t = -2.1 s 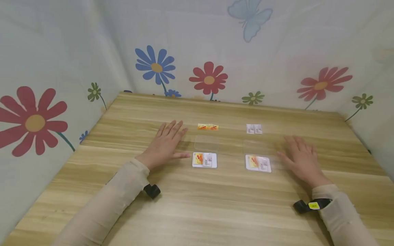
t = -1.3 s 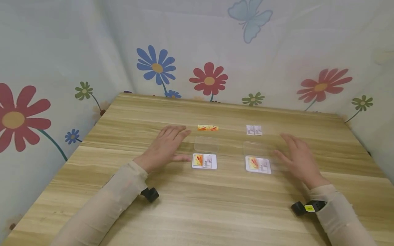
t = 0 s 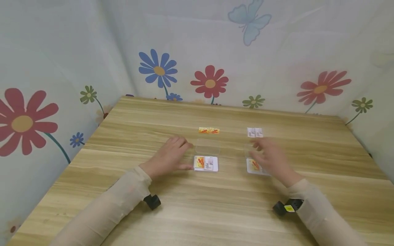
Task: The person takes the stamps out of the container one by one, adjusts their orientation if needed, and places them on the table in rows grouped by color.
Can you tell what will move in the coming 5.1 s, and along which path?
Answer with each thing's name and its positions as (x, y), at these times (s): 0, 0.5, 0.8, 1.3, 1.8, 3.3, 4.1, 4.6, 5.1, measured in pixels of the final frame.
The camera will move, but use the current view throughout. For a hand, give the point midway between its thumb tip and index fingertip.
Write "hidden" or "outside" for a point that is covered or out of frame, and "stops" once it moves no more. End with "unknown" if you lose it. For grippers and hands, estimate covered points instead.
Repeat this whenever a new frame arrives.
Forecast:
left hand: (190, 156) (192, 162) stops
right hand: (244, 147) (234, 150) (226, 152) (217, 154) (209, 154) (198, 161) (199, 159) (197, 157) (197, 157)

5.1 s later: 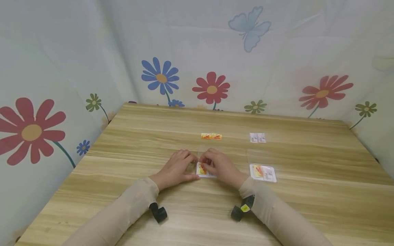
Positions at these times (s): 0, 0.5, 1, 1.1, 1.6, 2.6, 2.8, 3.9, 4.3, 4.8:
yellow and red stamp: (203, 169) (202, 169) (201, 165) (201, 164) (203, 160) (215, 148) (217, 145) (225, 132) (228, 134) (229, 136)
right hand: (197, 163) (197, 163) (198, 161) (199, 160) (203, 156) (215, 145) (217, 143) (225, 131) (228, 133) (228, 135)

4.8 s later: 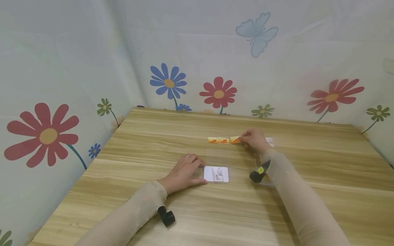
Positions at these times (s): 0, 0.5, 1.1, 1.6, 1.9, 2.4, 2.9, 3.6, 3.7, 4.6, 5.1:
right hand: (235, 139) (234, 140) (234, 142) (235, 141) (237, 138) (238, 135) (236, 135) (233, 146) (231, 148) (221, 162) (217, 168)

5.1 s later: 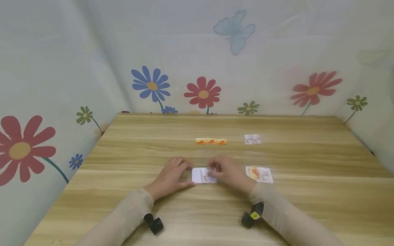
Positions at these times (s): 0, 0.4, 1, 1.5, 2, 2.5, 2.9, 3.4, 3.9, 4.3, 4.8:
pale lilac stamp: (207, 175) (206, 175) (206, 176) (206, 176) (206, 177) (208, 175) (211, 172) (223, 159) (236, 144) (243, 137) (251, 132)
right hand: (204, 169) (203, 171) (203, 171) (203, 171) (205, 169) (207, 166) (209, 162) (221, 150) (234, 136) (241, 131) (249, 126)

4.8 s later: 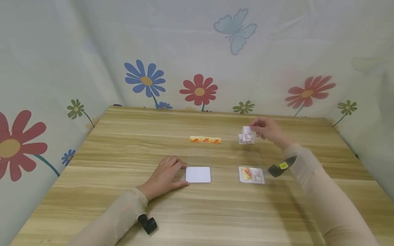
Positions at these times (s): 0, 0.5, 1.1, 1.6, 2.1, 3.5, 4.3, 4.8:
pale lilac stamp: (247, 133) (254, 133) (258, 135) (257, 138) stops
left hand: (184, 174) (184, 174) (184, 174) (184, 174) (184, 174) (184, 171) (199, 163) (210, 163)
right hand: (245, 127) (251, 127) (255, 130) (254, 133) (254, 133) (260, 127) (260, 134) (258, 144)

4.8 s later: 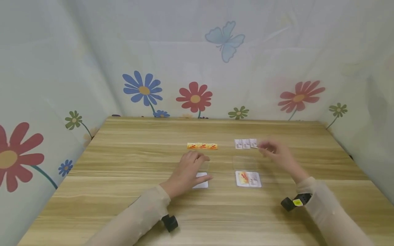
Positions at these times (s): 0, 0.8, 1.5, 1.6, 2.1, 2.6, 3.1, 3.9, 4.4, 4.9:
left hand: (207, 168) (223, 173) (233, 177) stops
right hand: (253, 148) (249, 160) (240, 170) (240, 170) (237, 172) (236, 173) (238, 172) stops

